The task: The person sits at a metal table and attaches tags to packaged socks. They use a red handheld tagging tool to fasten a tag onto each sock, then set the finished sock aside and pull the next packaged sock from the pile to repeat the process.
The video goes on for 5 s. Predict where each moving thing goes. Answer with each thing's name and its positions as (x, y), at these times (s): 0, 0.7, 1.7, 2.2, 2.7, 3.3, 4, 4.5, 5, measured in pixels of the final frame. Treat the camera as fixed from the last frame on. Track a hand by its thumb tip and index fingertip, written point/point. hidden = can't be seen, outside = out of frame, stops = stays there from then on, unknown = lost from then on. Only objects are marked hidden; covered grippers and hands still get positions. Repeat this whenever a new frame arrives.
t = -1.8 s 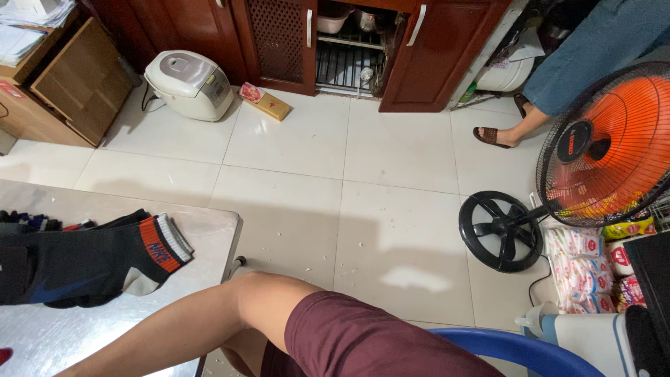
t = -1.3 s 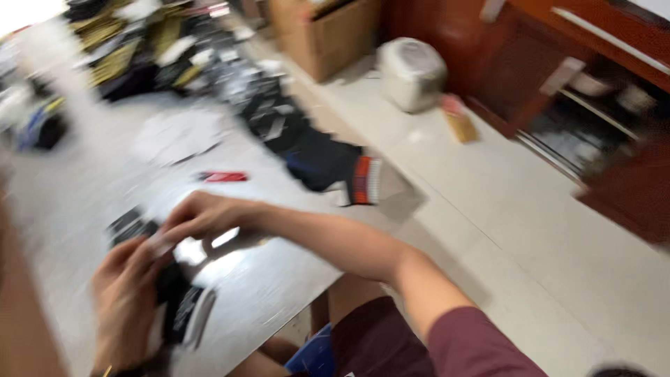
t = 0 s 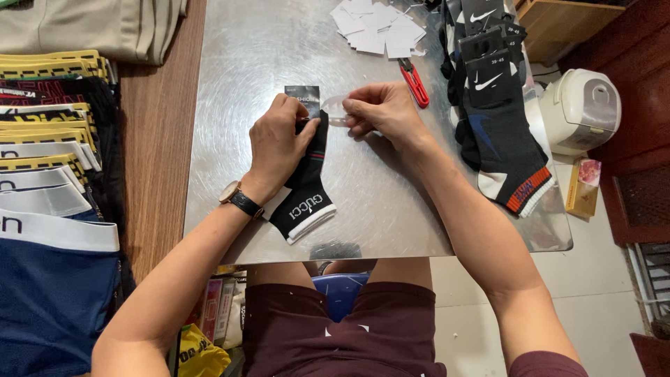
black Gucci socks: (306, 173) (297, 173) (275, 155) (231, 111) outside outside outside stops
black Nike socks with orange cuff: (502, 139) (502, 139) (502, 139) (502, 139) (502, 139) (502, 139) (509, 135) (513, 147) (389, 207)
left hand: (317, 121)/(304, 118) (311, 114)/(306, 121) (290, 92)/(274, 86) (258, 64)/(258, 67) (252, 71)/(268, 89) (255, 82)/(271, 100) (256, 78)/(271, 100) (261, 81)/(268, 98) (253, 76)/(266, 91)
right hand: (348, 102)/(346, 105) (339, 96)/(340, 98) (334, 91)/(340, 81) (319, 76)/(312, 77) outside outside (499, 66)/(514, 44) (488, 87)/(528, 69) (383, 161)/(396, 138)

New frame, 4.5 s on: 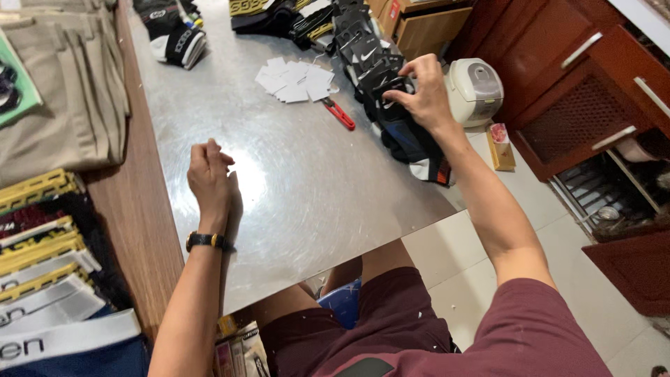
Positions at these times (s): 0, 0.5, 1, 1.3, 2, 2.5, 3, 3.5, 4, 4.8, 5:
black Nike socks with orange cuff: (411, 130) (340, 191) (289, 187) (270, 192) (248, 191) stops
small white paper tag: hidden hidden hidden hidden (309, 74) (287, 136) (284, 140) (283, 144) (284, 148) (280, 156) (279, 155)
left hand: (213, 141)/(222, 153) (205, 140)/(218, 149) (287, 165)/(269, 156) (282, 209)/(276, 172) (278, 152)/(269, 155) (280, 162)/(269, 157) (275, 159)/(265, 160) (292, 160)/(265, 157) (274, 152)/(275, 146) (270, 161)/(275, 145) (277, 159)/(276, 154)
right hand: (384, 94)/(404, 75) (326, 167)/(329, 149) (312, 95)/(319, 75) (308, 97)/(314, 90) (311, 67)/(317, 69) (289, 125)/(284, 124) (287, 134)/(280, 128) (288, 138)/(286, 133) (295, 143)/(290, 139) (291, 149)/(285, 147) (290, 152)/(284, 147)

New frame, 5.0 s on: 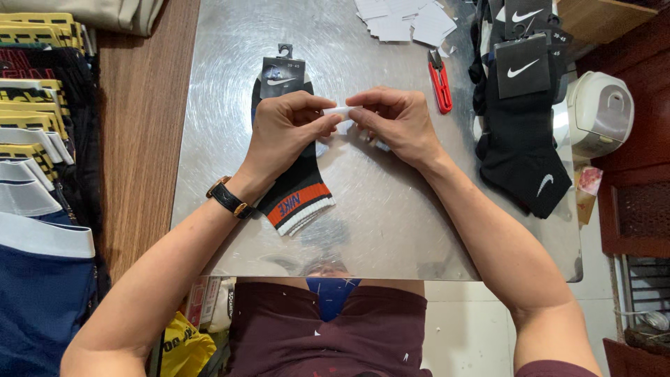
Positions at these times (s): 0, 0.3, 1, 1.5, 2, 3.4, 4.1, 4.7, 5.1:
red thread snips: (440, 82) (440, 82) (440, 82) (440, 82) (440, 82) (348, 101) stops
small white paper tag: (338, 112) (340, 114) (341, 114) (340, 107) (334, 103) (321, 69) (324, 74) stops
left hand: (334, 117)/(335, 109) (332, 114)/(337, 110) (329, 113)/(333, 113) (324, 106)/(325, 106) (325, 106)/(331, 109) (320, 84)/(318, 66) (326, 89)/(319, 67) stops
right hand: (354, 114)/(349, 104) (352, 115)/(348, 108) (359, 107)/(351, 105) (354, 106)/(355, 108) (344, 126)/(351, 103) (355, 110)/(336, 112) (348, 116)/(332, 118) (348, 115)/(335, 121) (351, 113)/(337, 122)

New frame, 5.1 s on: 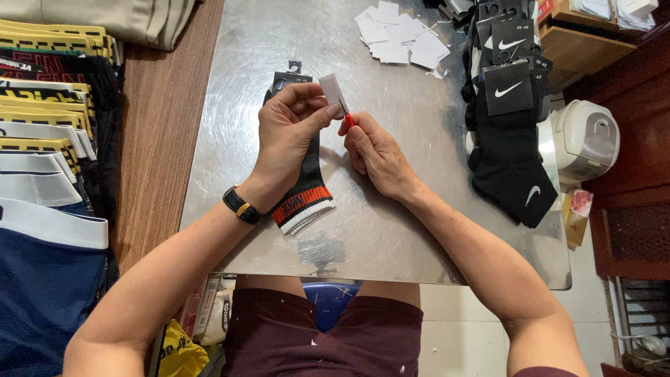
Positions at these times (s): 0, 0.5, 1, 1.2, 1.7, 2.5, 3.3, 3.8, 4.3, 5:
red thread snips: (350, 121) (350, 121) (351, 121) (352, 121) (354, 120) (386, 106) (352, 130) (355, 127) (352, 124) (352, 123)
small white paper tag: (333, 94) (336, 100) (339, 104) (341, 108) (344, 110) (332, 107) (340, 112) (344, 113) (341, 113) (338, 120)
left hand: (332, 107)/(327, 89) (336, 114)/(331, 98) (339, 117)/(335, 102) (343, 122)/(339, 107) (345, 125)/(341, 114) (329, 109)/(331, 106) (335, 110)/(342, 109) (338, 112)/(345, 109) (335, 112)/(340, 111) (334, 117)/(338, 118)
right hand: (354, 128)/(340, 137) (355, 128)/(340, 136) (357, 127)/(342, 136) (358, 127)/(341, 136) (358, 125)/(342, 133) (396, 92)/(381, 106) (357, 129)/(340, 134) (359, 128)/(340, 134) (360, 124)/(344, 139) (359, 123)/(346, 139)

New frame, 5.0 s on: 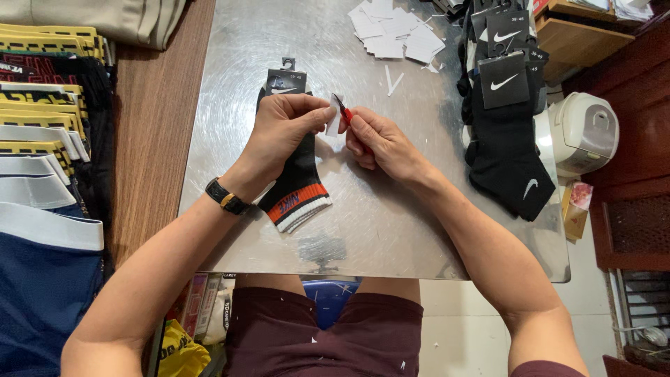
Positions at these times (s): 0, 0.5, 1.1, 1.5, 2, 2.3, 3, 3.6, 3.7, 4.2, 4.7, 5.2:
red thread snips: (348, 117) (370, 112) (387, 102) (376, 108) (382, 101) (376, 104) (352, 128) (349, 124) (349, 124) (349, 122) stops
small white paper tag: (334, 115) (327, 102) (329, 105) (347, 124) (346, 110) (341, 107) (324, 96) (325, 100) stops
left hand: (330, 112)/(333, 113) (322, 99)/(328, 98) (324, 100)/(332, 104) (344, 130)/(341, 111) (340, 123)/(345, 123) (338, 118)/(344, 118) (322, 102)/(327, 106) (324, 106)/(327, 110) (324, 108)/(327, 110) (323, 107)/(327, 110) (326, 106)/(330, 108) (331, 108)/(335, 112)
right hand: (355, 118)/(342, 134) (376, 97)/(355, 112) (397, 88)/(371, 96) (359, 115)/(357, 121) (369, 103)/(370, 120) (364, 109)/(361, 123) (360, 117)/(337, 129) (353, 123)/(335, 134) (353, 123)/(335, 134) (354, 121)/(340, 138) (356, 119)/(347, 138) (359, 118)/(351, 139)

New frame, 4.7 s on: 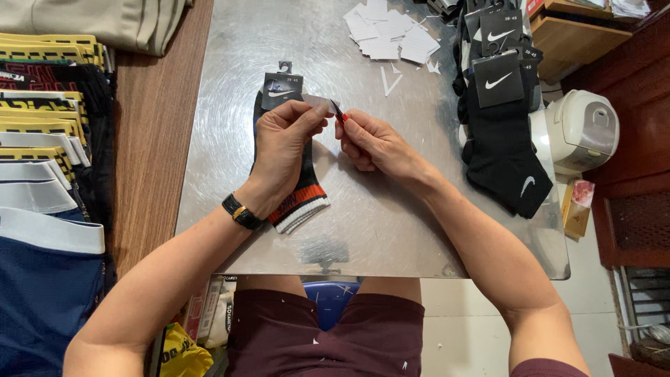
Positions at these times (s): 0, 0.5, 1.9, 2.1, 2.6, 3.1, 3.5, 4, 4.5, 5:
red thread snips: (344, 121) (346, 120) (377, 108) (379, 106) (343, 120) (342, 121) (342, 124) (360, 130) (353, 130) (353, 130)
small white paper tag: (319, 104) (322, 106) (341, 127) (343, 123) (322, 93) (325, 93) (324, 94) (332, 104) (334, 110) (335, 111)
left hand: (320, 109)/(324, 111) (325, 111)/(329, 115) (332, 122)/(330, 120) (340, 132)/(342, 127) (315, 103)/(321, 100) (314, 103)/(322, 98) (314, 102)/(322, 100) (321, 106)/(327, 109) (325, 113)/(330, 117) (325, 114)/(330, 117)
right hand: (350, 121)/(341, 140) (353, 120)/(345, 141) (346, 126)/(358, 117) (349, 124)/(360, 116) (351, 119)/(334, 131) (351, 120)/(335, 135) (350, 120)/(337, 138) (360, 119)/(348, 139) stops

